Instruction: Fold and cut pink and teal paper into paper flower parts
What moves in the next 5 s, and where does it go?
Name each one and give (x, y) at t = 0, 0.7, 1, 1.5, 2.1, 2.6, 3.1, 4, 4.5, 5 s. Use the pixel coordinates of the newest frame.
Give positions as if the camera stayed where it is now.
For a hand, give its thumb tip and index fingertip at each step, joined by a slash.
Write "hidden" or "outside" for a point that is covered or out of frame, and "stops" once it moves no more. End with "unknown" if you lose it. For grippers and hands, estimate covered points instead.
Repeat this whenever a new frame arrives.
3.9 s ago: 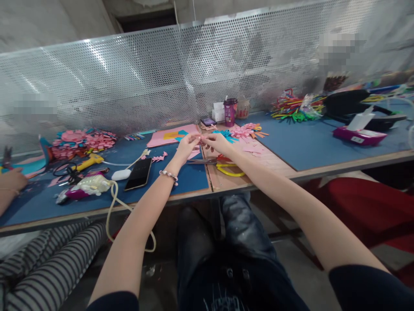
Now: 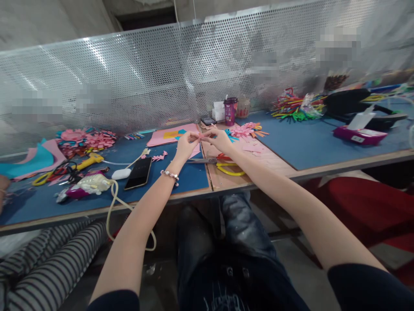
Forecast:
left hand: (203, 138)/(199, 138) (204, 138)/(199, 138) (204, 139)/(199, 138) (206, 148)/(202, 144) (204, 141)/(199, 141) stops

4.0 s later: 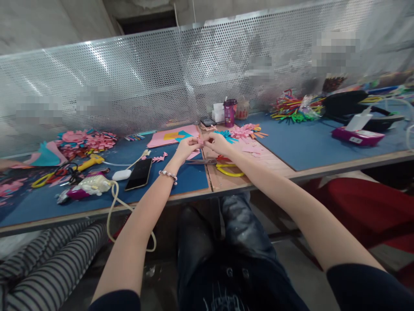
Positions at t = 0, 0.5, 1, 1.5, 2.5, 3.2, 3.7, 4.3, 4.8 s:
left hand: (203, 144)/(200, 143) (203, 141)/(200, 139) (205, 142)/(202, 140) (203, 142)/(201, 141) (201, 136)/(203, 143) (207, 143)/(208, 149) (206, 145)/(207, 149) (203, 144)/(204, 150) (201, 142)/(202, 146)

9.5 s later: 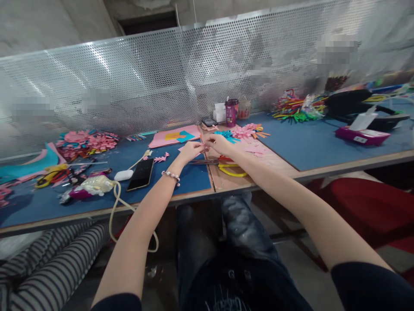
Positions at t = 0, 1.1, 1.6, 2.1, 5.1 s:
small folded pink paper piece: (206, 147) (161, 157) (160, 158) (160, 158) hidden
pink paper square: (195, 152) (195, 152) (195, 152) (191, 153) (183, 151)
left hand: (207, 147)/(208, 150) (159, 144)/(155, 148) (153, 153)/(155, 151) unknown
right hand: (206, 142)/(206, 146) (207, 138)/(209, 143) (206, 141)/(205, 145) (194, 148)/(194, 149) (187, 144)/(187, 141)

